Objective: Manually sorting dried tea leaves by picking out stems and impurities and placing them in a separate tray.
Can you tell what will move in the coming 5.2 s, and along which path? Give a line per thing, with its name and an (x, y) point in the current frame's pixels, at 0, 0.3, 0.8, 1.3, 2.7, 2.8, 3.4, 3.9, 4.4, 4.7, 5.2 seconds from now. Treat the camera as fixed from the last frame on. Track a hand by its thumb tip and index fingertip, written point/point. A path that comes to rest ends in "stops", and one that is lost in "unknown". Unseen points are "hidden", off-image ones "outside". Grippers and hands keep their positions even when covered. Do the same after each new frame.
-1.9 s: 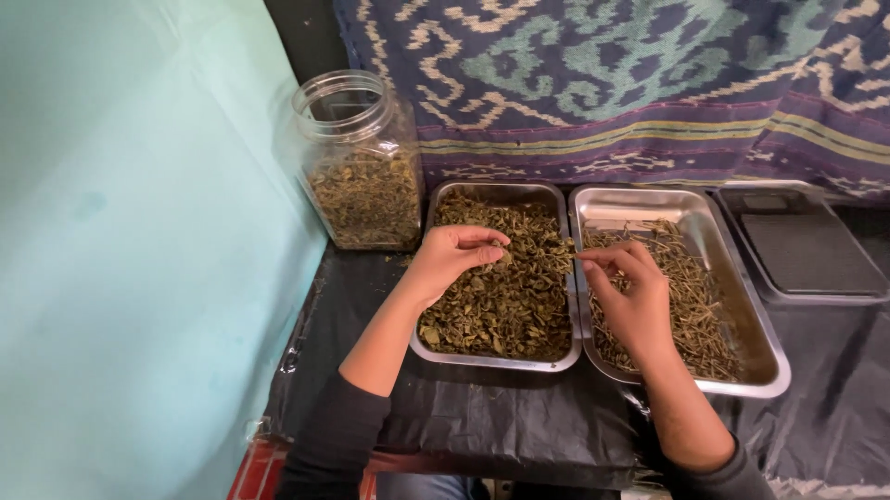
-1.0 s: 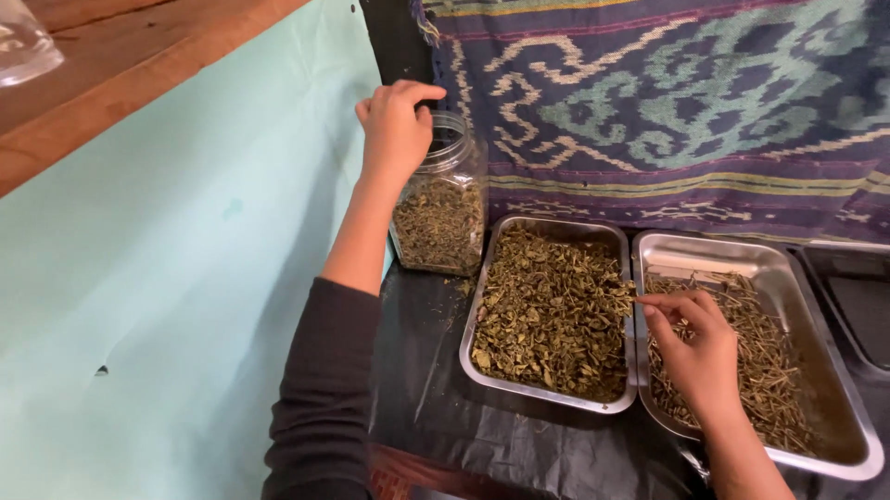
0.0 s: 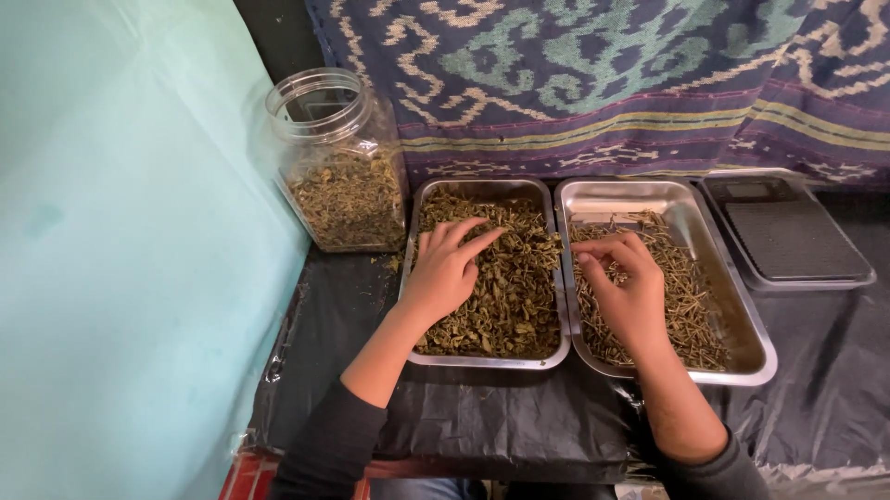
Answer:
left hand: (473, 255)/(502, 233) (516, 282)/(506, 273) (518, 274)/(517, 277) (536, 285)/(547, 278) (503, 286)/(512, 284) (504, 288)/(502, 288) (471, 253)/(484, 248) (482, 296)/(487, 297) (494, 282)/(487, 285) (468, 284)/(485, 277) (484, 300)/(486, 252)
right hand: (582, 258)/(576, 249) (583, 258)/(576, 251) (583, 258)/(575, 251) (530, 305)/(532, 295) (589, 267)/(596, 264) (588, 266)/(596, 264) (585, 268)/(590, 269) (578, 272)/(583, 270) stops

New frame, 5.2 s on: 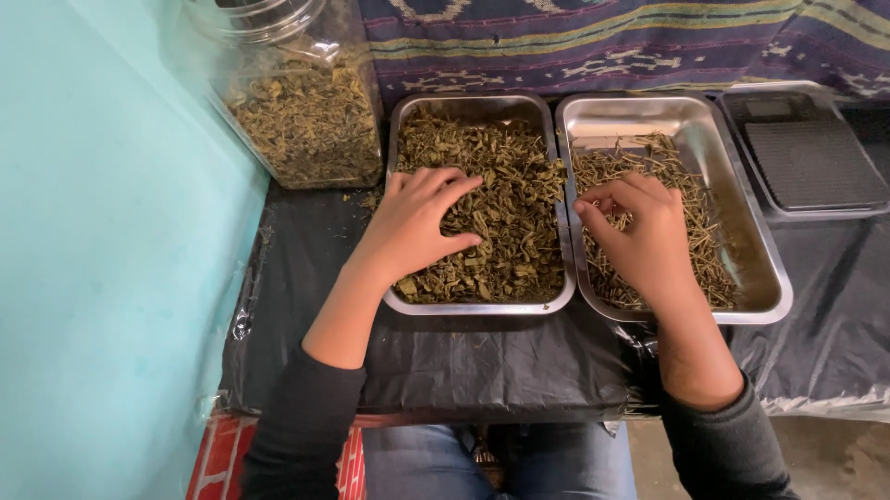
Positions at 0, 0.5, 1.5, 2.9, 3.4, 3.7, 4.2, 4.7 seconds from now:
left hand: (476, 239)/(478, 183) (481, 231)/(492, 222) (439, 174)/(426, 155) (503, 279)/(506, 244) (490, 193)/(504, 173) (525, 274)/(534, 266) (492, 207)/(496, 199) (361, 180)/(381, 166)
right hand: (579, 207)/(584, 202) (580, 207)/(585, 202) (586, 210)/(591, 209) (589, 200)/(588, 201) (584, 199)/(586, 199) (583, 199)/(585, 202) (588, 207)/(591, 201) (571, 230)/(580, 228)

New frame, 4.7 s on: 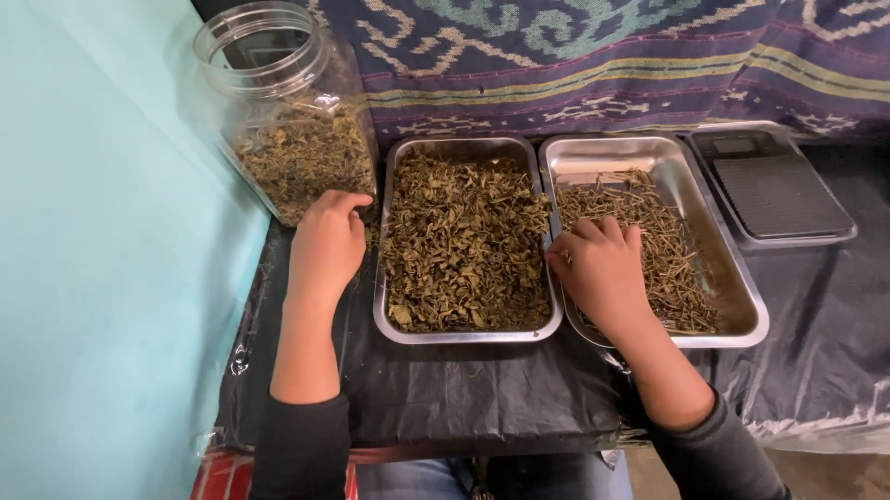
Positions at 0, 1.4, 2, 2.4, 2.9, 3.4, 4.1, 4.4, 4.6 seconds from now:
small dried tea stem: hidden hidden hidden (427, 262) (487, 280) hidden hidden hidden hidden
left hand: (350, 214)/(369, 201) (401, 221)/(403, 214) (407, 274)/(406, 271) (416, 264)/(417, 268) (483, 282)/(474, 279) (376, 300)/(378, 287) (438, 244)/(466, 247) (425, 264)/(426, 269) (456, 314)/(432, 300)
right hand: (552, 259)/(561, 256) (591, 215)/(616, 189) (583, 214)/(602, 195) (581, 215)/(600, 196) (491, 279)/(495, 274) (598, 220)/(628, 195) (582, 225)/(592, 205) (584, 223)/(587, 213) (580, 225)/(580, 216)

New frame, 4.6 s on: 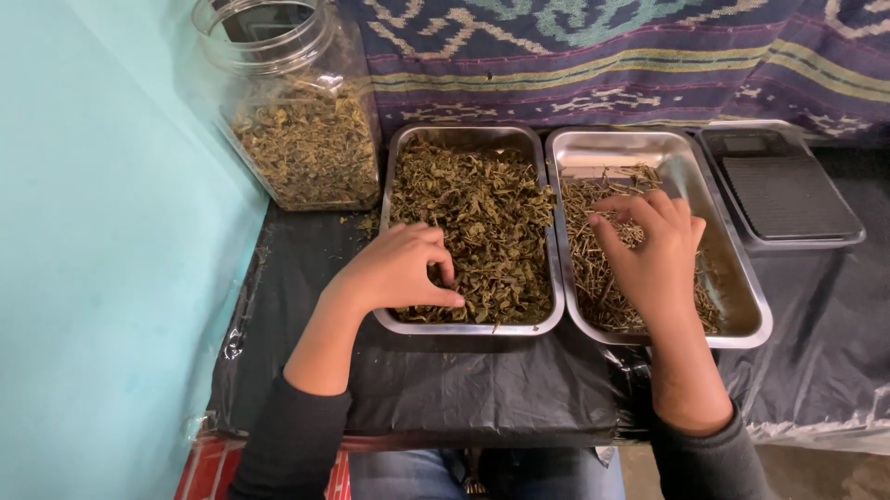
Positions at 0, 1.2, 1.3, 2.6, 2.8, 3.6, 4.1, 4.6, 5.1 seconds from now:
left hand: (464, 303)/(439, 288) (485, 257)/(474, 261) (486, 256)/(474, 259) (448, 196)/(451, 193) (428, 233)/(426, 230) (419, 229)/(433, 222) (442, 222)/(442, 221) (513, 271)/(504, 261) (432, 241)/(424, 243)
right hand: (594, 217)/(595, 208) (587, 219)/(597, 220) (585, 219)/(598, 226) (594, 224)/(606, 187) (593, 221)/(600, 189) (524, 251)/(523, 237) (529, 246)/(527, 232) (510, 269)/(516, 267) (599, 224)/(624, 186)

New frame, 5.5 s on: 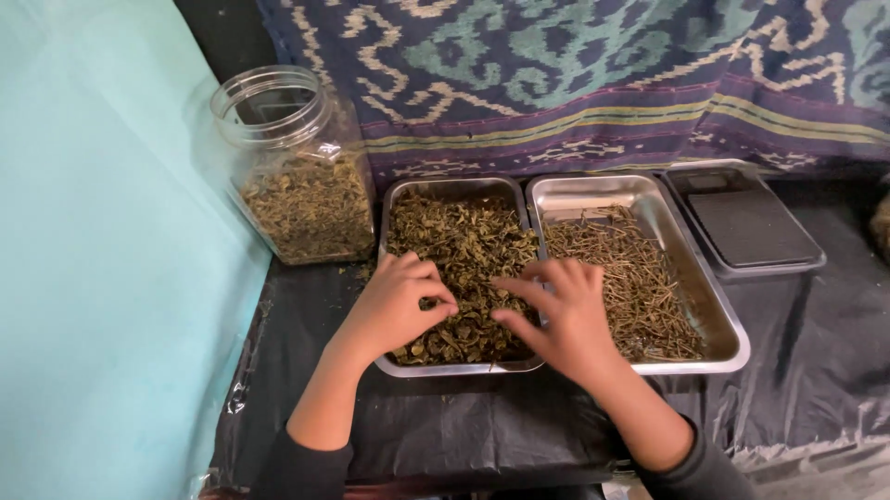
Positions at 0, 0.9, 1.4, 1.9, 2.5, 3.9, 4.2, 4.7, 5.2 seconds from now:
left hand: (453, 303)/(444, 308) (409, 299)/(417, 301) (443, 283)/(439, 286) (478, 315)/(483, 310) (399, 304)/(403, 306) (466, 315)/(448, 314) (480, 332)/(464, 324) (447, 308)/(435, 302) (442, 304)/(434, 308)
right hand: (491, 315)/(495, 284) (579, 269)/(586, 234) (534, 277)/(535, 258) (498, 313)/(496, 313) (514, 296)/(510, 283) (495, 317)/(494, 298) (494, 320)/(496, 318) (572, 262)/(589, 236) (541, 279)/(547, 258)

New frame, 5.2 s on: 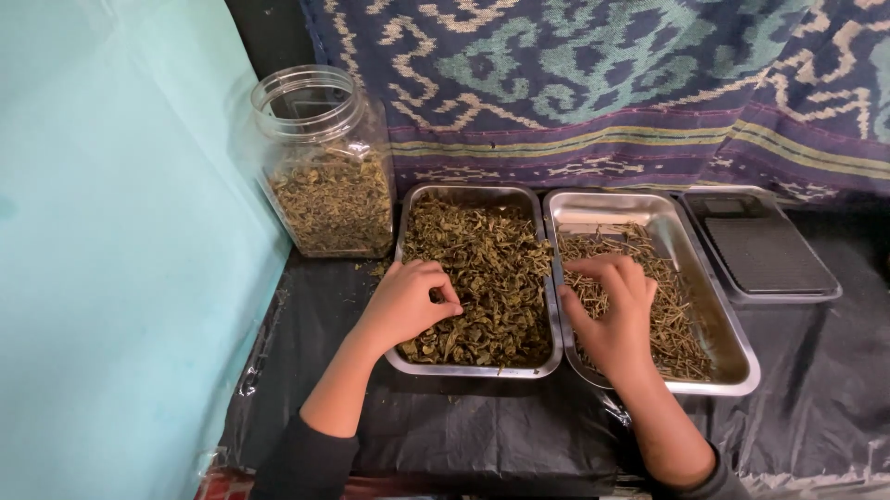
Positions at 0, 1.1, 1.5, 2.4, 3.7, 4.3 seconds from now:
left hand: (458, 305)/(450, 308) (452, 248)/(449, 245) (467, 256)/(467, 258) (444, 286)/(441, 279) (493, 271)/(498, 270) (476, 300)/(481, 300)
right hand: (559, 288)/(567, 267) (578, 274)/(589, 246) (571, 274)/(577, 253) (566, 275)/(568, 257) (538, 294)/(539, 277) (606, 255)/(625, 248)

